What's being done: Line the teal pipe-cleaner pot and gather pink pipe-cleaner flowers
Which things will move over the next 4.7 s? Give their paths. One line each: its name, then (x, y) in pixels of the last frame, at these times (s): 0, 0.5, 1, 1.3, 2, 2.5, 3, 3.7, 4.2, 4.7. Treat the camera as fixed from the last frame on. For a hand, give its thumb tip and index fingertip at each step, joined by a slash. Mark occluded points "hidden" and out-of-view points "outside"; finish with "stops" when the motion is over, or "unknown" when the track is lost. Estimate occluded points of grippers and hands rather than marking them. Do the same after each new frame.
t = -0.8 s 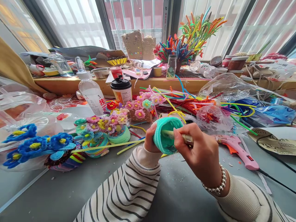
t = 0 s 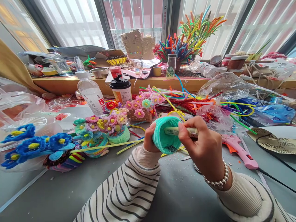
cream marker pen: (181, 131) (193, 127) (180, 133) (196, 127) (182, 130) (186, 134) (186, 139) (183, 135) (186, 134) (190, 131)
left hand: (156, 122)/(168, 122) (158, 123)/(156, 123) (157, 122)/(168, 124) (155, 122)/(162, 124) (159, 122)/(168, 128) (156, 122)/(167, 123) (154, 122)/(165, 122) (156, 122)/(166, 126) stops
right hand: (180, 128)/(184, 131) (190, 124)/(193, 128) (177, 130)/(181, 136) (190, 123)/(195, 128) (181, 128)/(185, 133) (182, 131)/(185, 135) (178, 134)/(183, 139) (180, 132)/(184, 136) (184, 129)/(188, 134) (187, 127)/(191, 133)

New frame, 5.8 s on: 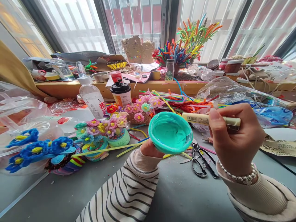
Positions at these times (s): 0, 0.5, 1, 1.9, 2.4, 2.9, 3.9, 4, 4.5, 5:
teal pipe-cleaner pot: (170, 133) (174, 137) (178, 141) (167, 137) (180, 158) (180, 166) (174, 156) (175, 158) stops
cream marker pen: (211, 120) (212, 119) (201, 136) (217, 118) (208, 125) (214, 125) (214, 127) (206, 130) (194, 156) (193, 156)
right hand: (211, 113)/(216, 121) (213, 112)/(218, 120) (195, 130)/(202, 137) (211, 119)/(215, 118) (203, 117)/(212, 126) (207, 116)/(214, 125) (206, 116)/(210, 123) (200, 125)/(199, 129) (185, 173)/(177, 146) (184, 171)/(176, 146)

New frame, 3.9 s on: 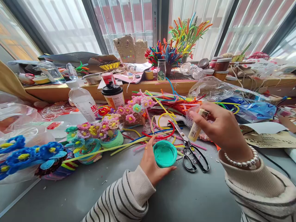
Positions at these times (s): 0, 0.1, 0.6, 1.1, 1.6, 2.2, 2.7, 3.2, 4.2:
teal pipe-cleaner pot: (165, 154) (166, 156) (167, 156) (167, 157) (167, 156) (178, 165) (181, 179) (179, 176) (175, 164)
cream marker pen: (198, 125) (192, 128) (183, 154) (182, 153) (183, 154) (196, 147) (199, 153) (197, 154) (200, 153)
left hand: (173, 168)/(157, 137) (171, 171)/(157, 139) (170, 172)/(156, 141) (169, 170)/(156, 144) (166, 173)/(159, 149) (164, 161)/(163, 159) (164, 173)/(164, 170) (164, 167)/(164, 167) (166, 157)/(167, 157)
right hand: (190, 115)/(195, 122) (187, 124)/(187, 128) (175, 170)/(167, 145) (174, 168)/(166, 145) (177, 170)/(170, 140) (187, 154)/(184, 154) (195, 164)/(186, 165) (192, 163)/(188, 168) (183, 157)/(184, 160)

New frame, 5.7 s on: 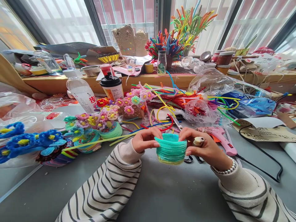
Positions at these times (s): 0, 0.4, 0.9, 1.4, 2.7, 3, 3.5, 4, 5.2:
teal pipe-cleaner pot: (171, 149) (170, 140) (170, 140) (168, 144) (173, 153) (173, 152) (173, 151) (173, 148) (171, 137)
cream marker pen: (199, 141) (194, 142) (194, 138) (189, 145) (196, 140) (197, 139) (196, 139) (195, 138) (185, 150)
left hand: (160, 146)/(160, 144) (167, 149)/(166, 129) (164, 150)/(165, 131) (168, 151)/(164, 142) (162, 149)/(164, 147) (162, 150)/(164, 146) (162, 150)/(163, 146) (162, 146)/(165, 137) (159, 136)/(162, 137)
right hand: (184, 152)/(182, 143) (177, 147)/(179, 144) (183, 142)/(177, 134) (176, 152)/(173, 149) (183, 146)/(182, 150) (184, 144)/(183, 148) (183, 144)/(182, 148) (184, 142)/(182, 146) (175, 146)/(171, 144)

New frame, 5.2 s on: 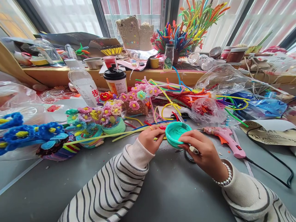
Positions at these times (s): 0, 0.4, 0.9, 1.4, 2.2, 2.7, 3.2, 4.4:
cream marker pen: (194, 150) (202, 141) (207, 136) (203, 137) (201, 138) (204, 137) (203, 140) (211, 136)
left hand: (165, 134)/(168, 135) (165, 133)/(166, 133) (164, 132)/(163, 132) (177, 142)/(177, 138) (177, 137)/(175, 138) (180, 142)/(176, 137) (178, 139)/(177, 138) (155, 123)/(144, 119)
right hand: (183, 145)/(178, 143) (187, 139)/(185, 139) (192, 134)/(190, 137) (188, 133)/(186, 134) (185, 134)/(183, 136) (189, 132)/(186, 134) (187, 134)/(184, 136) (196, 135)/(193, 139)

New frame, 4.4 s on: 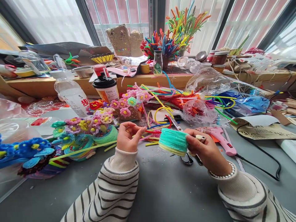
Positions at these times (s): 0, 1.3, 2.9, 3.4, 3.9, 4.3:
teal pipe-cleaner pot: (173, 142) (163, 158) (162, 151) stops
cream marker pen: (200, 138) (184, 162) (167, 133) stops
large clear plastic bag: (216, 83) (216, 83) hidden hidden (213, 74) (216, 72)
left hand: (147, 130)/(135, 126) (147, 130)/(149, 128) (144, 132)/(145, 130) unknown
right hand: (186, 138)/(185, 142) (172, 173)/(168, 165) unknown

